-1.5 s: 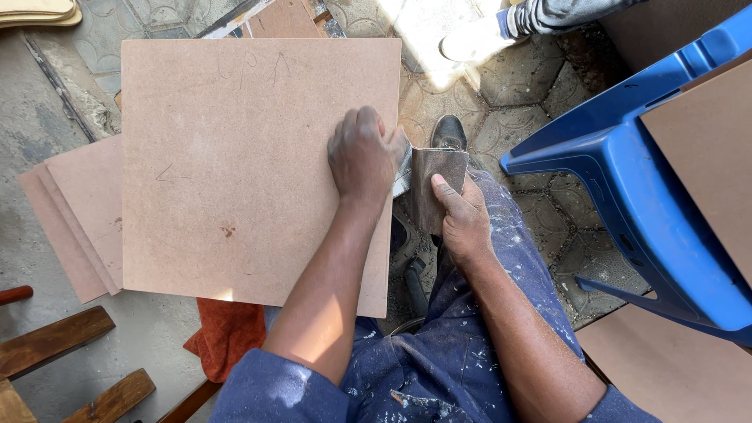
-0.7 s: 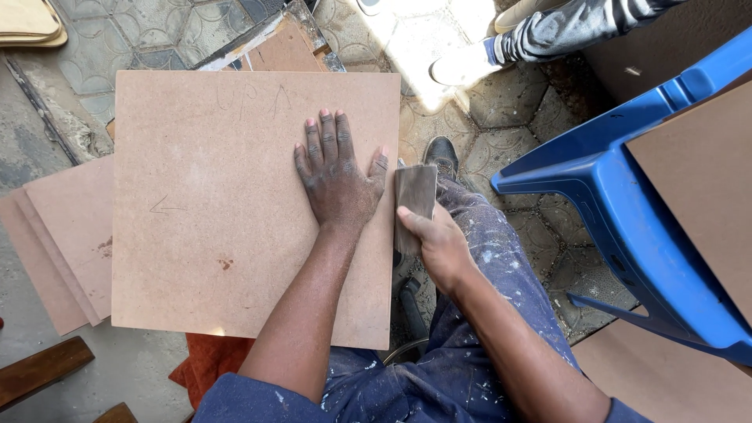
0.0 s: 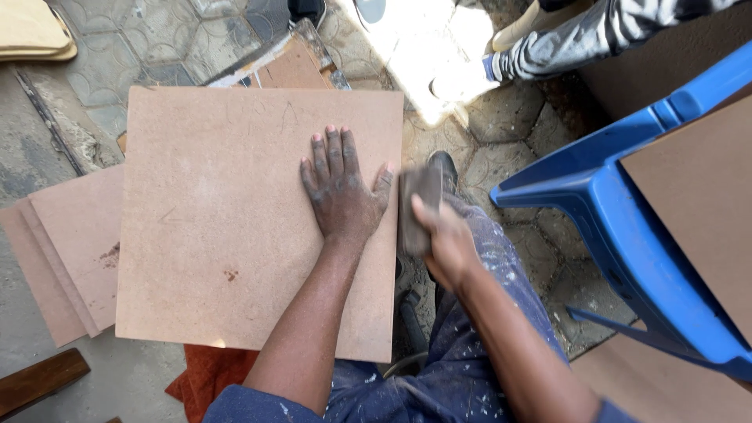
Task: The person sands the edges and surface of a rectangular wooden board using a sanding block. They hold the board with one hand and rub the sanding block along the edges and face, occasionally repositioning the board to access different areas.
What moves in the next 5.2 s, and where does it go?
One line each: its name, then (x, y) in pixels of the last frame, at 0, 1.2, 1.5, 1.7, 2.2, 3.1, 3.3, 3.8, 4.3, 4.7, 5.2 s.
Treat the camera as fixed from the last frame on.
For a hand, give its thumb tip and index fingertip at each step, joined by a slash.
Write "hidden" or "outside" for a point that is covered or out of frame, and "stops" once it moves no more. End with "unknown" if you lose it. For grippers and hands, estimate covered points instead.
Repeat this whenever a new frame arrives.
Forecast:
tan fibreboard panel with pencil arrows: (261, 219) (256, 226) (251, 229) (247, 227) (246, 228) (243, 228) (244, 228) (244, 225) (246, 224) (250, 221) (257, 219)
dark sandpaper sanding block: (419, 207) (429, 211) (418, 212) (405, 210) (404, 211) (405, 177) (411, 171) (414, 132) (405, 197) (412, 159) (438, 165)
left hand: (389, 166)/(347, 132) (397, 171)/(371, 116) (373, 164)/(357, 130) (379, 156)/(350, 121) (382, 147)/(355, 111) (379, 146)/(351, 114) (380, 146)/(353, 115) (380, 147)/(356, 116) (378, 146)/(362, 118) (380, 145)/(365, 118) (392, 171)/(380, 129)
right hand: (410, 197)/(403, 203) (422, 218)/(425, 205) (410, 220)/(411, 204) (373, 238)/(377, 206) (377, 220)/(379, 212) (378, 191)/(379, 175) (378, 186)/(383, 173) (387, 147)/(388, 144) (377, 210)/(385, 194) (388, 175)/(393, 165) (423, 176)/(429, 165)

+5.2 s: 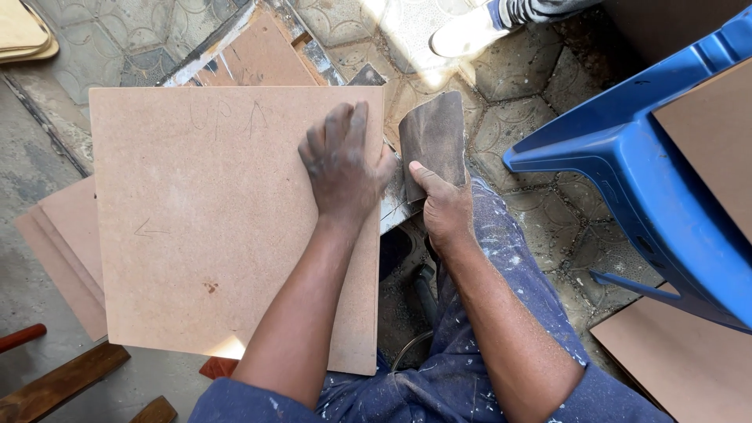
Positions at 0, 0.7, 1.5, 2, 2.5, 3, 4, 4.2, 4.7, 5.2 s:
dark sandpaper sanding block: (432, 143) (415, 173) (391, 131) (390, 158) (435, 138) (444, 149) (410, 162) (399, 182) (401, 198) (410, 147)
left hand: (382, 154)/(364, 107) (361, 131)/(340, 94) (369, 108)/(366, 90) (369, 112)/(367, 93) (389, 110)/(376, 101) (386, 188)/(372, 126) (373, 152)/(356, 182) stops
right hand: (416, 158)/(423, 143) (380, 202)/(389, 206) (386, 151)/(383, 131) (381, 174)/(382, 148) (413, 169)/(418, 174) (426, 155)/(424, 195) (381, 185)/(384, 218) (384, 204)/(382, 227) (386, 219)/(385, 241) (382, 173)/(379, 200)

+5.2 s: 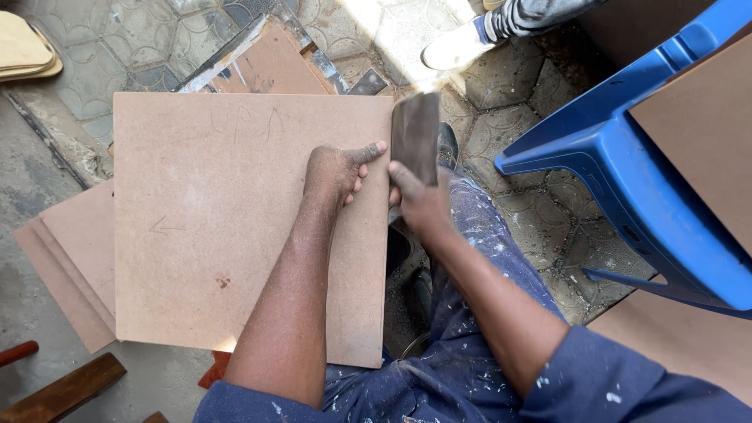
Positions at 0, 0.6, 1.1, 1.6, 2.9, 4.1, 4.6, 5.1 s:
tan fibreboard panel with pencil arrows: (251, 223) (251, 226) (253, 227) (248, 224) (247, 223) (255, 220) (260, 220) (267, 223)
dark sandpaper sanding block: (415, 141) (413, 177) (409, 138) (406, 181) (405, 83) (449, 167) (442, 175) (427, 171)
left hand: (384, 148)/(367, 175) (385, 150)/(366, 175) (388, 151)/(369, 176) (389, 149)/(368, 180) (381, 136)/(364, 171) (388, 208)/(379, 209) (392, 118)/(373, 110) (407, 113)/(397, 119)
right hand: (390, 165)/(387, 191) (392, 200)/(395, 229) (390, 166)/(393, 185) (392, 203)/(390, 223) (390, 118)/(396, 137) (422, 192)/(425, 209) (438, 182)/(442, 159) (431, 183)/(424, 187)

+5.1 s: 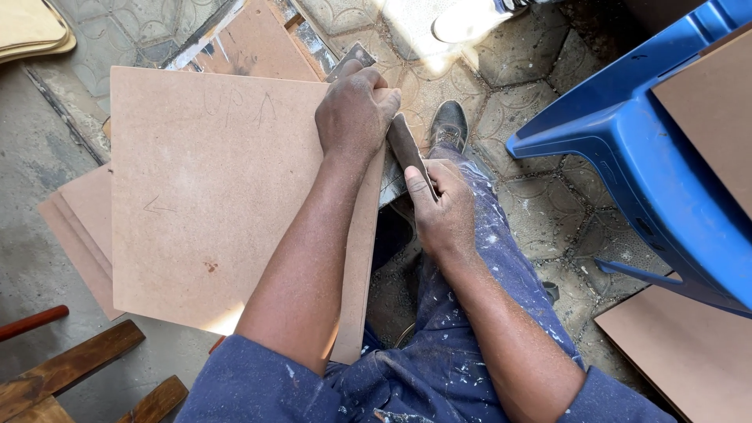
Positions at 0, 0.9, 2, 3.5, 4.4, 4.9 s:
dark sandpaper sanding block: (410, 156) (419, 175) (394, 195) (396, 149) (398, 107) (399, 124)
left hand: (395, 92)/(384, 99) (392, 146)/(360, 77) (386, 108)/(350, 82) (382, 103)/(348, 81) stops
right hand: (412, 170)/(407, 174) (415, 186)/(418, 174) (384, 191)/(385, 192) (386, 148)/(386, 153) (389, 101)/(391, 122) (391, 118)/(386, 124)

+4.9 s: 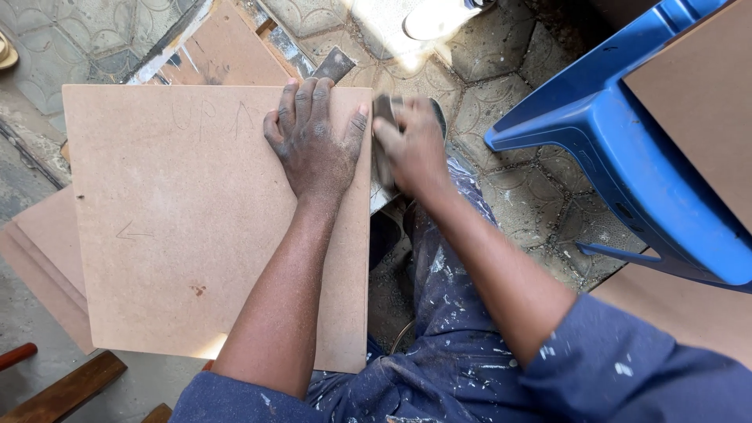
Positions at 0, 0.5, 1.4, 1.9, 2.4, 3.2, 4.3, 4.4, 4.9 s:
tan fibreboard panel with pencil arrows: (223, 222) (223, 222) (222, 224) (219, 224) (220, 224) (225, 224) (224, 229) (220, 230) (266, 183)
dark sandpaper sanding block: (385, 127) (385, 160) (385, 130) (383, 117) (384, 129) (402, 173) (388, 202) (384, 218) (338, 236)
left hand: (361, 108)/(327, 82) (362, 108)/(328, 82) (362, 107)/(329, 82) (367, 109)/(329, 85) (367, 108)/(329, 85) (375, 116)/(340, 81) (327, 159)/(297, 138) (317, 178)/(287, 157) (273, 237)/(235, 239)
right hand: (377, 121)/(371, 128) (377, 155)/(385, 175) (375, 124)/(387, 151) (373, 120)/(376, 127) (379, 132)/(381, 136) (394, 175)/(390, 163) (376, 203)/(382, 206) (379, 231)/(382, 227) (337, 256)/(323, 239)

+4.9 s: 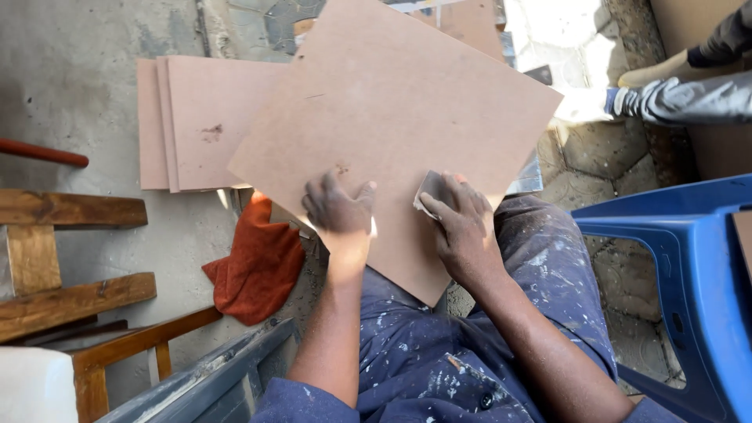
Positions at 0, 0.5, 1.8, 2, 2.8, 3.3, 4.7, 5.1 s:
tan fibreboard panel with pencil arrows: (397, 133) (365, 144) (372, 146) (372, 156) stops
dark sandpaper sanding block: (438, 197) (385, 198) (359, 184) (377, 209) (396, 193) (380, 218) (380, 213) (364, 249)
left hand: (371, 182)/(337, 172) (291, 190)/(236, 211) (314, 191)/(242, 164) (322, 189)/(246, 176) (321, 185)/(247, 180) (336, 182)/(291, 161) (339, 178)/(286, 165) (326, 176)/(288, 162)
right hand: (431, 214)/(423, 196) (362, 231)/(358, 188) (330, 217)/(330, 174) (358, 238)/(349, 197) (352, 220)/(361, 184) (369, 234)/(345, 200) (368, 226)/(350, 191) (331, 287)/(328, 234)

